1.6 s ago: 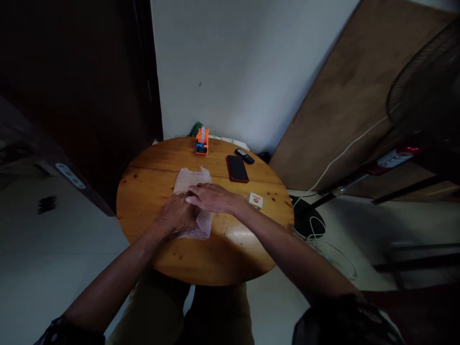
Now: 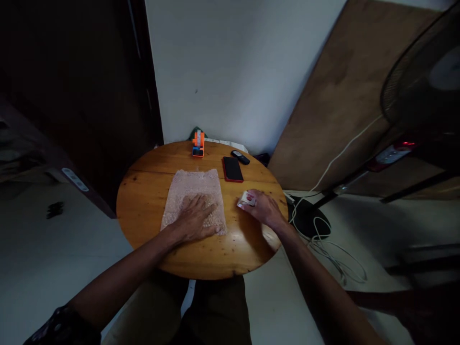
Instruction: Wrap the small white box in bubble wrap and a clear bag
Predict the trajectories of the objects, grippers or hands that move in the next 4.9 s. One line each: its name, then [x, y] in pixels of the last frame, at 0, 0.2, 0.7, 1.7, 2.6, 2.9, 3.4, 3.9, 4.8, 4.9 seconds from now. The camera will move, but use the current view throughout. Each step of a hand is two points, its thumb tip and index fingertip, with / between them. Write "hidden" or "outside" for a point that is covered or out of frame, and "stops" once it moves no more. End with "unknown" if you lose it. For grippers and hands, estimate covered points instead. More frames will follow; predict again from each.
bubble wrap sheet: [194, 199] [197, 199] [195, 199] [197, 202] [198, 200] [200, 187] stops
small white box with red logo: [248, 199] [227, 183] [205, 187] [200, 194] stops
left hand: [217, 229]/[216, 205] [220, 230]/[219, 205] [213, 219]/[213, 209] [193, 216]/[193, 190] [186, 225]/[188, 229] [186, 200]/[187, 201] [196, 188]/[191, 181] [193, 189]/[191, 192] [193, 189]/[192, 190] [196, 188]/[193, 187]
right hand: [244, 205]/[246, 195] [219, 191]/[222, 182] [202, 189]/[205, 180] [200, 202]/[196, 190] [199, 195]/[197, 185] [212, 179]/[204, 181] [208, 187]/[211, 190] stops

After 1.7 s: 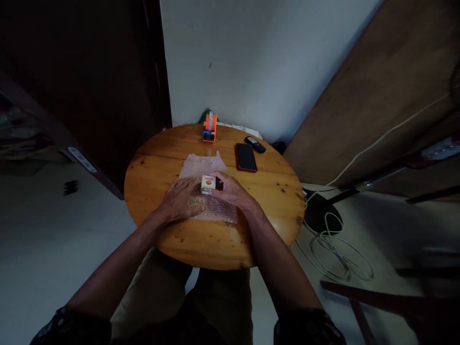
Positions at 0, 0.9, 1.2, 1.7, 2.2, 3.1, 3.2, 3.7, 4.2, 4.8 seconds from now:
bubble wrap sheet: [205, 192] [206, 189] [209, 176] [209, 175] stops
left hand: [200, 206]/[201, 179] [192, 214]/[195, 219] [193, 189]/[195, 190] [205, 178]/[199, 169] [202, 178]/[199, 181] [201, 178]/[200, 178] [205, 178]/[201, 176] [204, 178]/[202, 177] [200, 179]/[200, 173] [183, 182]/[178, 179]
right hand: [208, 192]/[205, 179] [207, 185]/[206, 174] [223, 168]/[213, 170] [217, 177]/[221, 179] [217, 178]/[220, 180] [217, 179]/[218, 181] [217, 179]/[218, 181] [219, 178]/[218, 174] [204, 187]/[203, 185] [205, 187]/[197, 184]

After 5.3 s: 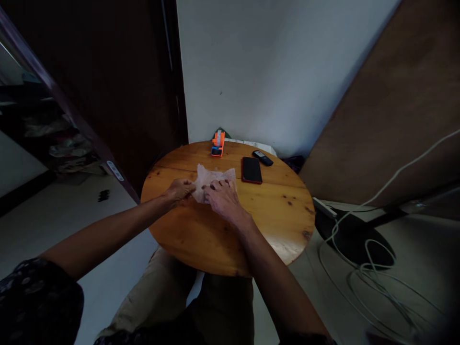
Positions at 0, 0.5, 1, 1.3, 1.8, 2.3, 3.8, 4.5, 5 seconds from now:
bubble wrap sheet: [213, 182] [218, 182] [221, 187] [221, 186] [218, 184] [213, 180] [217, 184] stops
left hand: [197, 189]/[194, 189] [208, 195]/[213, 198] [210, 193]/[213, 196] [212, 194]/[217, 194] [215, 195]/[218, 193] [217, 196]/[220, 186] [211, 195]/[216, 182] [213, 197]/[217, 178] [213, 195]/[222, 189]
right hand: [207, 195]/[203, 189] [217, 194]/[210, 177] [233, 194]/[241, 187] [226, 192]/[238, 183] [223, 189]/[226, 191] [212, 183]/[216, 189] [230, 176]/[229, 173] [223, 170]/[219, 167] [227, 173]/[231, 174]

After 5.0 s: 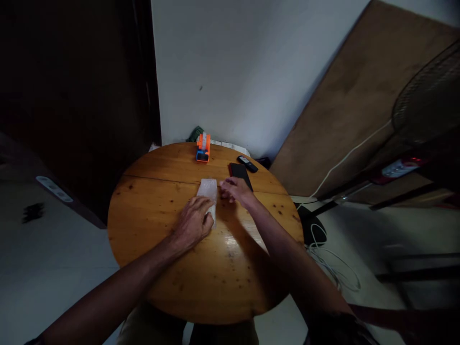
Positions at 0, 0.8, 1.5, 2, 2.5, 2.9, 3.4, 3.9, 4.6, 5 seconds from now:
bubble wrap sheet: [208, 198] [207, 197] [203, 210] [204, 219] [205, 211] [203, 206] [205, 207] [202, 211] stops
small white box with red logo: [211, 212] [208, 214] hidden hidden [205, 219] [203, 214] [205, 215] [202, 215] [200, 213] [200, 212]
left hand: [207, 214]/[216, 204] [207, 211]/[212, 207] [205, 209]/[193, 187] [199, 226]/[206, 200] [204, 213]/[202, 209] [205, 212]/[203, 197] [208, 214]/[204, 199] [204, 209]/[201, 201] [202, 204]/[200, 202] [197, 204]/[197, 197]
right hand: [217, 183]/[221, 183] [208, 183]/[210, 182] [211, 212]/[209, 212] [209, 227]/[205, 220] [205, 211]/[206, 206] [205, 198]/[206, 197] [207, 190]/[207, 197] [205, 199]/[201, 202] [204, 201]/[198, 201] [205, 205]/[196, 204]

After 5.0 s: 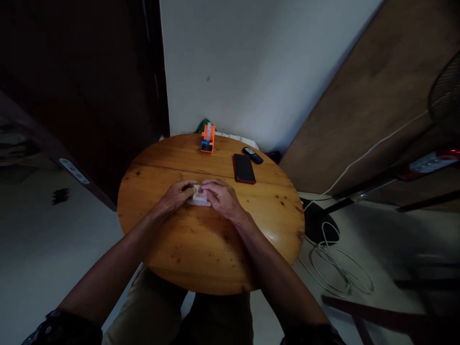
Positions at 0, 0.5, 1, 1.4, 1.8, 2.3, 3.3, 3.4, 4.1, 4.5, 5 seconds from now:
right hand: [205, 191]/[198, 190] [204, 195]/[195, 193] [205, 192]/[198, 193] [204, 194]/[197, 195] [206, 194]/[203, 181] [203, 200]/[199, 183] [204, 192]/[201, 193] [205, 191]/[203, 193] stops

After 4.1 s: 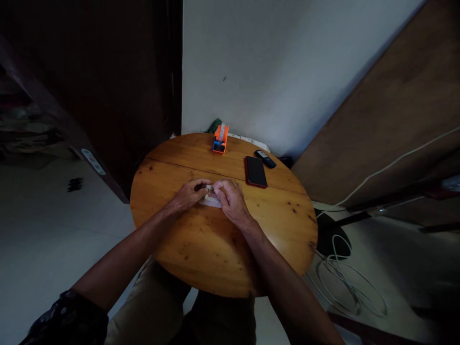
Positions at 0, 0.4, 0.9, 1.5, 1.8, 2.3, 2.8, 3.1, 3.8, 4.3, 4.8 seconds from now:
left hand: [209, 190]/[212, 184] [208, 190]/[211, 185] [210, 193]/[214, 186] [211, 196]/[214, 185] [211, 195]/[215, 185] [212, 194]/[215, 188] [212, 193]/[213, 185] [211, 192]/[213, 187] [208, 189]/[209, 183] [209, 195]/[212, 181] [216, 205]/[216, 178]
right hand: [216, 189]/[214, 192] [216, 189]/[212, 192] [216, 188]/[213, 192] [214, 197]/[212, 189] [215, 190]/[213, 191] [216, 188]/[214, 192] [223, 187]/[220, 184] [226, 187]/[223, 183] [211, 202]/[211, 180] [217, 190]/[215, 192] [232, 179]/[230, 183]

